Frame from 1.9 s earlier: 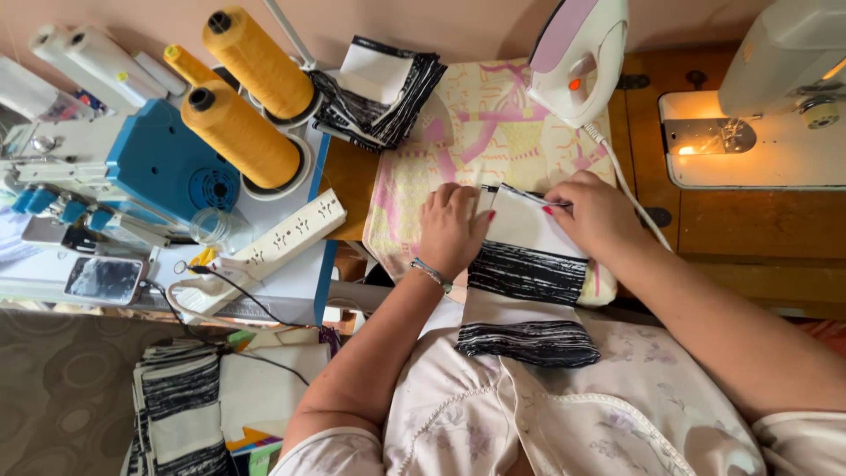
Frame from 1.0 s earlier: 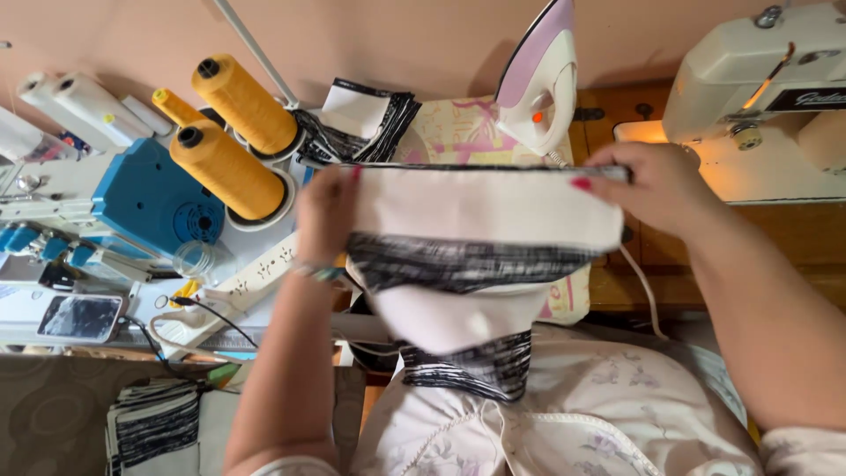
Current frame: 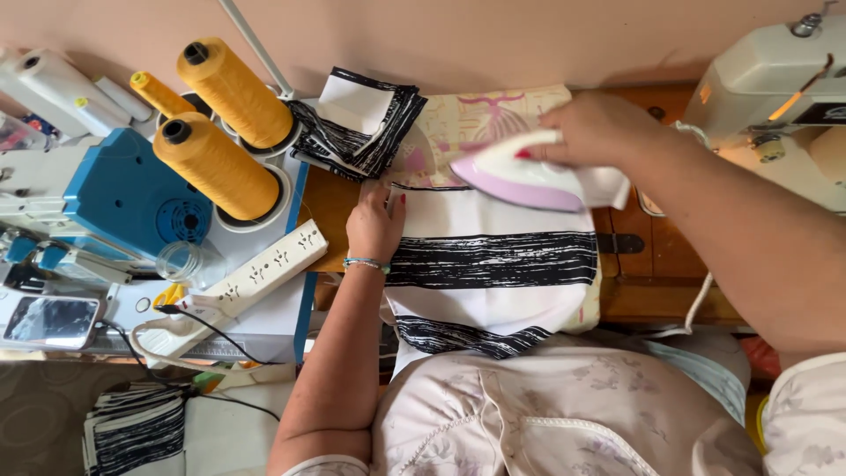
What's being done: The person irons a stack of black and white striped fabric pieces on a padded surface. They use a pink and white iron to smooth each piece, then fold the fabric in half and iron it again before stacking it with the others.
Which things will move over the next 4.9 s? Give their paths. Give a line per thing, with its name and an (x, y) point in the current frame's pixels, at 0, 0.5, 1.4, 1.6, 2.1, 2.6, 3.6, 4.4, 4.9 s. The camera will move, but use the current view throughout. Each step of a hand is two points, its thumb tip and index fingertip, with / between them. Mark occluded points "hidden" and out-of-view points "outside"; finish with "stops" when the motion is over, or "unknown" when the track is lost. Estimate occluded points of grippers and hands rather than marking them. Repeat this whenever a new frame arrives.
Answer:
pink and white iron: (542, 175) (534, 176) (467, 186) (529, 181) (482, 174) (431, 175) (491, 257) (454, 201) (564, 190)
left hand: (399, 199)/(389, 210) (392, 196)/(390, 204) (387, 227)/(379, 239) (388, 227)/(380, 240) (386, 229)/(381, 245) (385, 231)/(382, 241) (383, 225)/(376, 241) (418, 274)/(406, 292) (427, 205)/(431, 192)
right hand: (523, 158)/(540, 125) (520, 167)/(537, 147) (435, 181)/(456, 164) (506, 170)/(527, 156) (471, 176)/(489, 154) (410, 176)/(439, 158) (495, 262)/(523, 241) (424, 200)/(445, 184) (529, 173)/(557, 158)

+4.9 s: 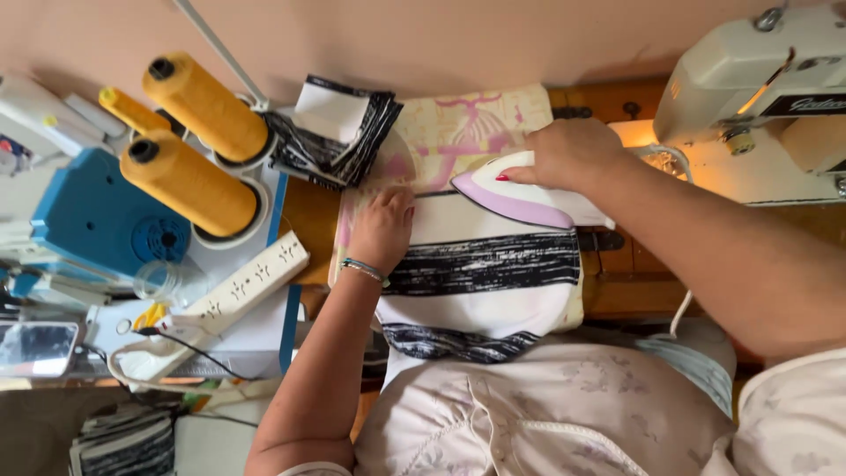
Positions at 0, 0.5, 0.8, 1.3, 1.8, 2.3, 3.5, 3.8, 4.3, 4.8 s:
black and white striped fabric piece: (481, 267) (482, 262) (477, 267) (434, 200) (424, 219) stops
pink and white iron: (531, 193) (506, 124) (523, 124) (523, 124) (512, 114) (472, 170) (434, 187) (435, 245) (454, 215) (508, 160)
left hand: (408, 209)/(411, 197) (430, 216)/(422, 202) (430, 224)/(421, 217) (359, 122)/(348, 115) (388, 234)/(389, 218) (399, 273)/(404, 265) (355, 277)/(360, 264) (352, 277)/(354, 263) (370, 276)/(374, 264) (371, 276)/(376, 262)
right hand: (505, 174)/(533, 157) (482, 114)/(507, 84) (498, 239)/(489, 206) (484, 84)/(494, 74) (535, 83)/(547, 61) (466, 150)/(484, 119) (435, 177)/(455, 155) (438, 243)/(448, 221) (452, 207)/(471, 185) (490, 157)/(518, 135)

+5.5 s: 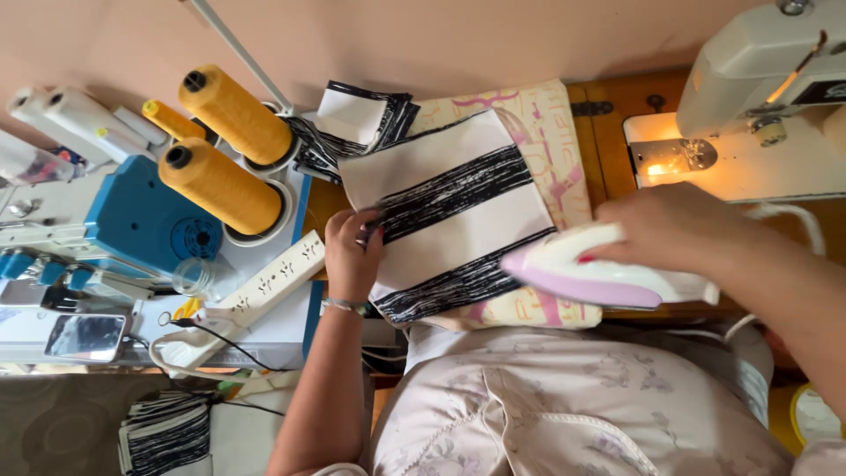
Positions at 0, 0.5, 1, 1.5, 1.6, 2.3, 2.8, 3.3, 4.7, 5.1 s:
black and white striped fabric piece: (447, 216) (471, 218) (472, 219) (493, 90) (467, 91) (432, 164) (425, 161) (420, 171) (433, 158) (429, 170)
pink and white iron: (601, 268) (676, 143) (709, 178) (730, 185) (726, 186) (546, 146) (514, 111) (494, 158) (449, 246) (479, 164)
left hand: (375, 233)/(375, 214) (400, 226)/(401, 201) (430, 207)/(422, 224) (390, 77)/(378, 6) (347, 45)/(354, 55) (361, 188)/(346, 179) (437, 241)/(434, 242) (461, 250)/(452, 254) (371, 213)/(366, 213) (373, 215)/(369, 216)
right hand: (583, 262)/(617, 245) (701, 182)/(717, 183) (723, 213)/(738, 196) (747, 220)/(748, 215) (743, 221)/(747, 215) (532, 126)/(568, 115) (486, 95)/(527, 80) (465, 146)/(501, 123) (432, 233)/(464, 214) (455, 146)/(494, 131)

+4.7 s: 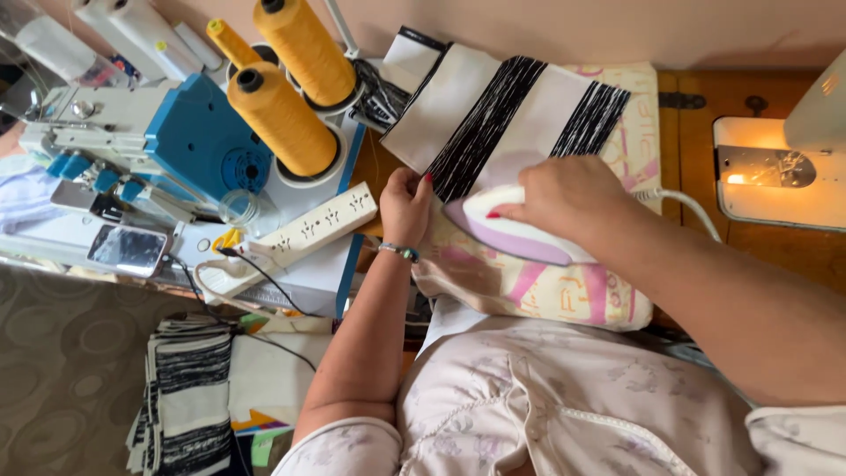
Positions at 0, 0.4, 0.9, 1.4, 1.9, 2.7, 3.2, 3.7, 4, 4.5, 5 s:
black and white striped fabric piece: (502, 132) (495, 145) (496, 140) (497, 134) (493, 140) (500, 137) (501, 136) (533, 142) (659, 377) (598, 465) (585, 269)
pink and white iron: (522, 227) (561, 151) (608, 90) (535, 195) (573, 135) (712, 166) outside outside stops
left hand: (426, 179)/(421, 178) (429, 182)/(423, 182) (427, 184)/(421, 173) (424, 184)/(416, 169) (428, 184)/(418, 171) (444, 183)/(429, 198) (444, 184)/(430, 197) (483, 162)/(483, 152) (593, 435)/(610, 428) outside (510, 153)/(518, 150)
right hand: (497, 211)/(531, 197) (535, 124)/(577, 114) (582, 51)/(636, 50) (507, 183)/(549, 182) (554, 117)/(597, 104) (775, 190)/(811, 186) outside outside (661, 418)/(647, 349) (622, 458)/(600, 446) (703, 239)/(722, 212)

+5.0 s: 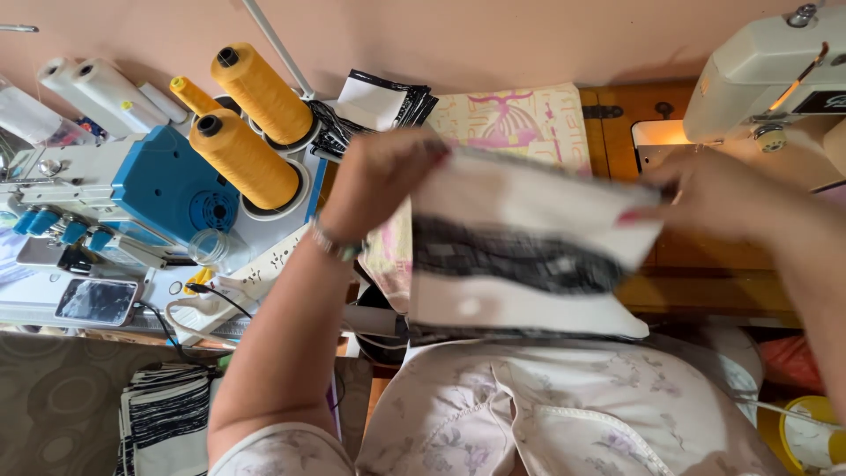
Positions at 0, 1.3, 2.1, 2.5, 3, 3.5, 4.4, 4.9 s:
black and white striped fabric piece: (526, 254) (539, 257) (539, 257) (543, 257) (547, 240) (562, 198) (558, 197) (558, 204)
left hand: (442, 156)/(449, 154) (446, 215)/(448, 210) (476, 220)/(463, 210) (464, 208)/(462, 202) (460, 187)/(452, 185) (552, 116)/(578, 86) (509, 226)/(532, 187) (524, 214)/(501, 165)
right hand: (624, 219)/(638, 195) (635, 235)/(636, 221) (638, 235)/(644, 220) (635, 229)/(644, 220) (644, 201)/(652, 188) (630, 237)/(652, 218) (611, 208)/(590, 195) (569, 162)/(584, 162)

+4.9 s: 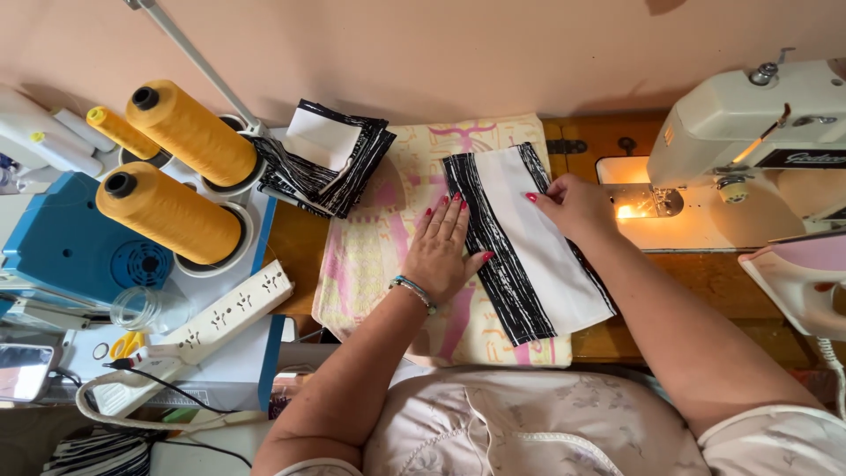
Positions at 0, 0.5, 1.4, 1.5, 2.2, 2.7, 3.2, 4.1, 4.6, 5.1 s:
black and white striped fabric piece: (525, 245) (526, 241) (527, 237) (529, 236) (502, 255) (491, 231) (488, 235) (492, 229) stops
left hand: (490, 257)/(465, 205) (493, 258)/(475, 206) (487, 260)/(498, 248) (487, 269)/(501, 247) (454, 282)/(479, 275) (441, 253)/(443, 261) (456, 229)/(440, 225) (444, 195)/(434, 199) (442, 195)/(429, 194) (521, 248)/(516, 202)
right hand: (535, 200)/(550, 198) (544, 196)/(555, 190) (586, 230)/(551, 219) (587, 231)/(552, 220) (562, 311)/(535, 291) (542, 247)/(533, 223) (511, 233)/(530, 215) (516, 194)/(523, 184) (515, 185)/(520, 178) (522, 182)/(520, 171)

